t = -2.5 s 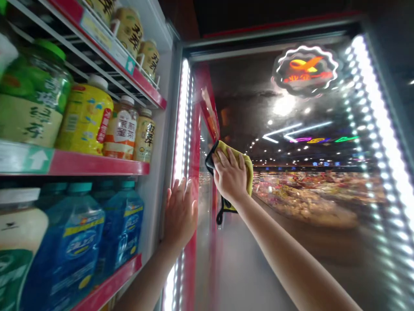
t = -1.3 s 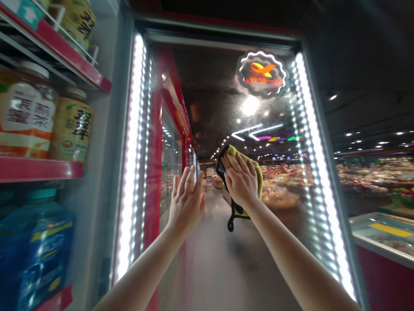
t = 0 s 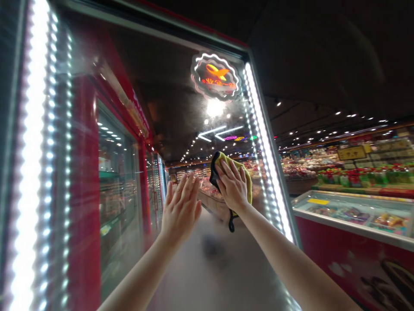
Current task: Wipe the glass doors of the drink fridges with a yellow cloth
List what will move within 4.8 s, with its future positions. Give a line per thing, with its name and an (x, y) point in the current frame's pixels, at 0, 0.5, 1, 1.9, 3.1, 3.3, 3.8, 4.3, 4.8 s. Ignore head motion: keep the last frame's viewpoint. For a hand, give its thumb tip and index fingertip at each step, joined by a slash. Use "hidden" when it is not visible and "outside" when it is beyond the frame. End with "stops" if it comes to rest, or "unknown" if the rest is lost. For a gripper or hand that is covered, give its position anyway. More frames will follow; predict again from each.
yellow cloth with black trim: (231, 181) (255, 171) (262, 172) (275, 166) (267, 186) (259, 185) (249, 195) (247, 201) (231, 208)
left hand: (198, 199)/(201, 177) (218, 201)/(225, 181) (231, 203)/(239, 184) (244, 210)/(250, 192) (233, 215)/(236, 195) (231, 214)/(233, 194) (221, 218)/(220, 197) (209, 225)/(205, 201) (185, 237)/(178, 212)
right hand: (220, 177)/(215, 164) (248, 166)/(246, 155) (259, 163)/(260, 153) (270, 157)/(274, 145) (263, 176)/(261, 166) (253, 181)/(251, 168) (242, 195)/(235, 185) (239, 198)/(232, 189) (220, 204)/(212, 194)

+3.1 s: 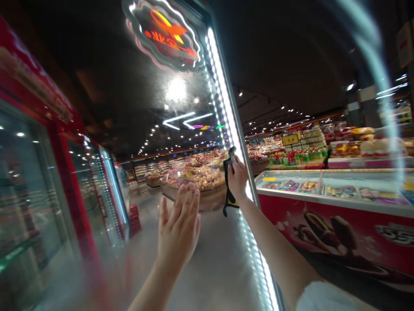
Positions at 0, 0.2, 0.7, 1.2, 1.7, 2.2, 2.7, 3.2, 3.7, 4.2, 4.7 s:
yellow cloth with black trim: (234, 176) (226, 175) (216, 188) (215, 195) (197, 207) (183, 216) (154, 227) (107, 260) (46, 303) outside outside
left hand: (199, 215)/(202, 192) (197, 214)/(197, 191) (184, 222)/(180, 198) (168, 235)/(160, 207) (130, 263)/(111, 235) (89, 293)/(49, 269) outside unknown
right hand: (229, 166)/(227, 156) (220, 172)/(218, 158) (209, 190)/(201, 179) (205, 194)/(197, 185) (182, 206)/(171, 195) (166, 222)/(150, 211) (129, 235)/(107, 221) (67, 278)/(13, 273) outside unknown

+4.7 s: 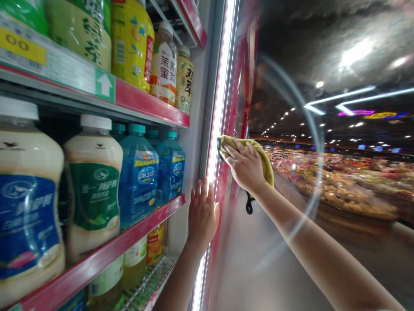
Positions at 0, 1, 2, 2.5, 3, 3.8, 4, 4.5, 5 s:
yellow cloth with black trim: (247, 164) (225, 172) (237, 201) (237, 202) (247, 196) (306, 213) (308, 199) (348, 208) (386, 217)
left hand: (215, 203)/(213, 183) (201, 209)/(203, 188) (200, 214)/(199, 195) (205, 211)/(207, 191) (220, 204)/(221, 185) (246, 207)/(247, 187) (261, 207)/(263, 187) (280, 214)/(281, 193) (290, 217)/(293, 196)
right hand: (228, 162)/(217, 155) (209, 176)/(195, 172) (219, 203)/(211, 190) (221, 203)/(213, 190) (232, 194)/(226, 180) (284, 205)/(286, 187) (288, 194)/(284, 177) (322, 199)/(322, 181) (356, 205)/(357, 188)

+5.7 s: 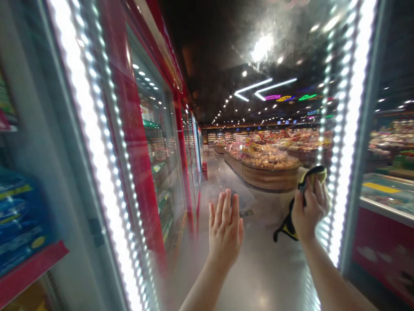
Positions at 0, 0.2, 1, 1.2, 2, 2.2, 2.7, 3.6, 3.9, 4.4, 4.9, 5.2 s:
yellow cloth with black trim: (309, 197) (295, 195) (316, 204) (322, 186) (344, 199) (348, 167) (348, 172) (323, 188) (321, 217) (322, 217) (323, 216) (301, 222)
left hand: (238, 218)/(237, 197) (246, 218)/(244, 196) (268, 218)/(271, 198) (277, 219)/(283, 200) (287, 217)/(295, 199) (285, 217)/(295, 199) (288, 218)/(299, 201) (283, 221)/(291, 203) (281, 225)/(288, 206) (280, 229)/(284, 210) (267, 232)/(271, 212) (255, 234)/(263, 217)
right hand: (297, 191)/(303, 177) (279, 192)/(278, 178) (314, 193)/(322, 179) (316, 174)/(325, 159) (334, 188)/(339, 172) (338, 162)/(341, 144) (339, 162)/(350, 146) (315, 182)/(314, 167) (317, 208)/(324, 193) (317, 207)/(327, 194) (316, 210)/(324, 197) (292, 220)/(289, 211)

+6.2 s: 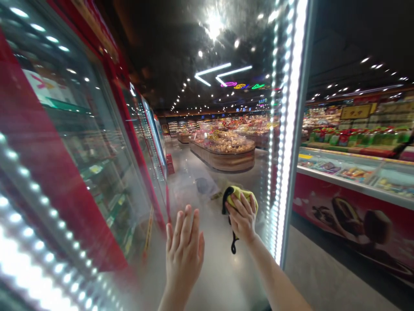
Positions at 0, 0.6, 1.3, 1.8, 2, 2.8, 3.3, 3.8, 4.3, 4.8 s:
yellow cloth with black trim: (240, 205) (235, 206) (182, 242) (156, 266) (162, 280) (120, 277) (101, 298) (83, 289) (134, 288) outside
left hand: (198, 231)/(198, 213) (174, 249)/(171, 231) (144, 297)/(139, 276) outside outside outside outside outside outside outside
right hand: (231, 210)/(223, 202) (222, 211)/(218, 199) (167, 255)/(151, 247) (139, 287)/(119, 284) (144, 299)/(119, 309) (94, 310)/(59, 306) outside outside outside outside

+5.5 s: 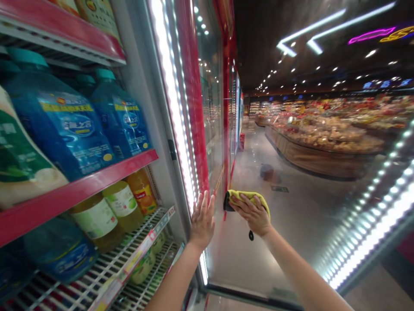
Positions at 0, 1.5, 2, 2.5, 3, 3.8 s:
yellow cloth with black trim: (248, 206) (311, 218) (318, 213) (333, 200) (349, 180) (341, 232)
left hand: (210, 215)/(215, 197) (243, 211)/(254, 200) (272, 212)/(292, 200) (275, 209)/(292, 198) (285, 210)/(296, 199) (295, 222)/(297, 208)
right hand: (243, 211)/(229, 205) (302, 213)/(310, 202) (311, 210)/(320, 198) (327, 195)/(340, 184) (344, 180)/(359, 164) (342, 230)/(345, 217)

